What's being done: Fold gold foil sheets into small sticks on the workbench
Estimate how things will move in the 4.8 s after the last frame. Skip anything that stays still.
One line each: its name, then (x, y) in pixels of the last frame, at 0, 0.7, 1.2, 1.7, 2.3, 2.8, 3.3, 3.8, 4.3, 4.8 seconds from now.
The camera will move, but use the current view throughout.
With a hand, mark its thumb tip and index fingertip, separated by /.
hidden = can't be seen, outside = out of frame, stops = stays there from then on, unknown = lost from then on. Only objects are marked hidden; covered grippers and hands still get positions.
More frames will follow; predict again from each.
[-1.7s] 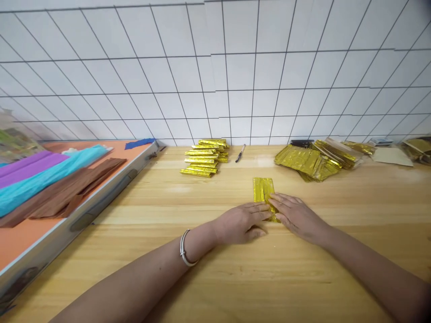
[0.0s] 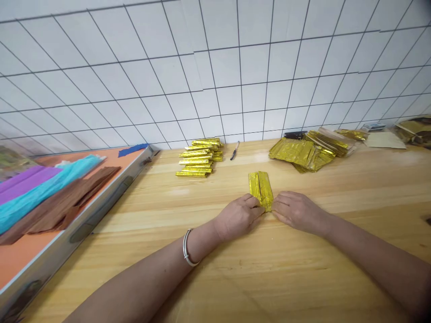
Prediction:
left hand: (264, 217)/(266, 214) (260, 215)/(261, 214) (254, 214)/(261, 215) (254, 211)/(258, 214) (256, 207)/(254, 212) (255, 208)/(251, 211) (254, 209)/(249, 211) (251, 209)/(255, 209) (261, 220)/(264, 218) (260, 225)/(266, 218)
right hand: (276, 211)/(275, 212) (277, 211)/(274, 211) (279, 210)/(274, 211) (276, 211)/(274, 212) (276, 207)/(278, 210) (274, 206)/(278, 209) (274, 206)/(277, 208) (274, 206)/(278, 208) (272, 206)/(278, 207) (276, 202)/(279, 204)

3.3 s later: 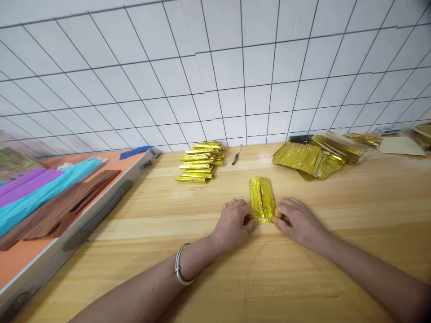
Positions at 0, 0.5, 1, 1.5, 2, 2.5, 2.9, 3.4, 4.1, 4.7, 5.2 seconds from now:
folded gold foil sheet: (263, 199) (262, 199) (262, 199) (263, 199) (262, 198) (262, 199) (261, 197) (261, 197) (277, 218) (267, 249) (267, 251)
left hand: (255, 220)/(250, 222) (252, 220)/(256, 221) (263, 234)/(267, 231) (261, 240)/(269, 231) (261, 237)/(270, 227) (278, 262)/(272, 229) (278, 264)/(271, 228) (275, 265)/(270, 228) (261, 232)/(264, 226) (251, 219)/(256, 214) (244, 225)/(248, 228)
right hand: (278, 218)/(281, 221) (277, 218)/(281, 220) (275, 218)/(281, 219) (280, 214)/(283, 216) (276, 218)/(280, 216) (279, 218)/(274, 218) (278, 228)/(268, 225) (280, 226)/(268, 224) (290, 208)/(282, 203) (278, 234)/(280, 240) (273, 234)/(261, 212)

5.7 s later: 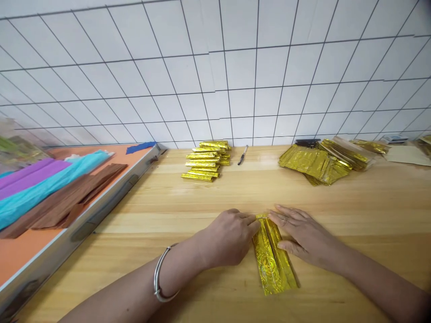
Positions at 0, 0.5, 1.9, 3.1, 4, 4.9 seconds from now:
folded gold foil sheet: (273, 254) (271, 230) (271, 226) (270, 212) stops
right hand: (280, 243)/(269, 215) (279, 222)/(270, 203) (288, 229)/(272, 217) (282, 237)/(272, 234) (281, 238)/(278, 239) (280, 234)/(283, 238)

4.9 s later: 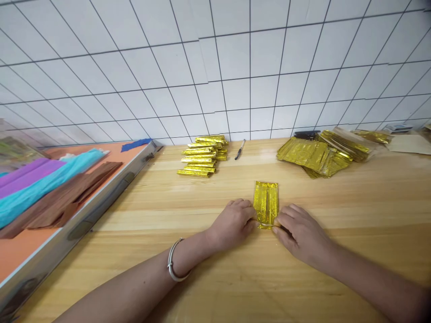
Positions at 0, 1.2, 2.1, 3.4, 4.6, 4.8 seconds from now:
left hand: (256, 221)/(255, 224) (259, 221)/(254, 220) (258, 226)/(255, 224) (258, 228)/(250, 228) (250, 225)/(263, 227) (251, 226)/(263, 228)

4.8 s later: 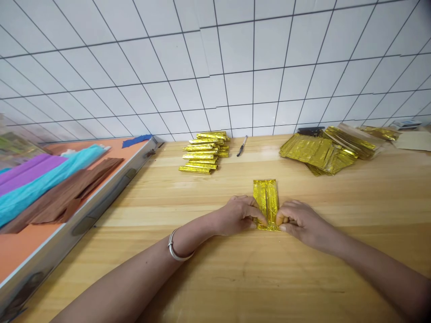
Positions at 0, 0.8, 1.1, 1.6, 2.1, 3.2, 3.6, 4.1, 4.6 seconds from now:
folded gold foil sheet: (267, 204) (265, 203) (266, 203) (249, 205) (249, 209) (249, 211) (250, 211) (255, 204) (257, 203)
left hand: (254, 223)/(267, 225) (249, 225)/(262, 227) (258, 252)/(267, 236) (272, 256)/(284, 233) (226, 204)/(229, 208) (223, 208)/(225, 206) (229, 209)/(230, 208) (240, 206)/(238, 199) (232, 212)/(238, 203)
right hand: (281, 224)/(282, 227) (276, 245)/(266, 235) (278, 248)/(267, 234) (285, 226)/(273, 218) (283, 222)/(273, 214) (283, 224)/(272, 214) (280, 224)/(271, 214) (279, 217)/(274, 204) (284, 213)/(277, 204)

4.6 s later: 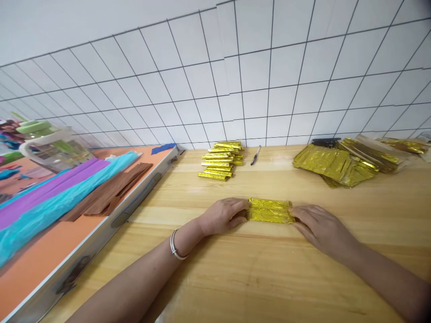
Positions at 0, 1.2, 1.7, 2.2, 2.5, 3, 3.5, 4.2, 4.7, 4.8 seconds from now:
left hand: (246, 218)/(252, 210) (248, 219)/(251, 219) (248, 214)/(250, 217) (248, 213)/(249, 217) (247, 212)/(248, 217) (247, 212)/(247, 215) (247, 212)/(245, 213) (249, 218)/(266, 221) (253, 221)/(267, 217) (254, 221)/(266, 217)
right hand: (298, 223)/(290, 214) (299, 226)/(290, 220) (299, 225)/(295, 224) (296, 222)/(297, 226) (295, 221)/(297, 224) (295, 220)/(298, 223) (295, 220)/(297, 221) (294, 221)/(291, 219) stops

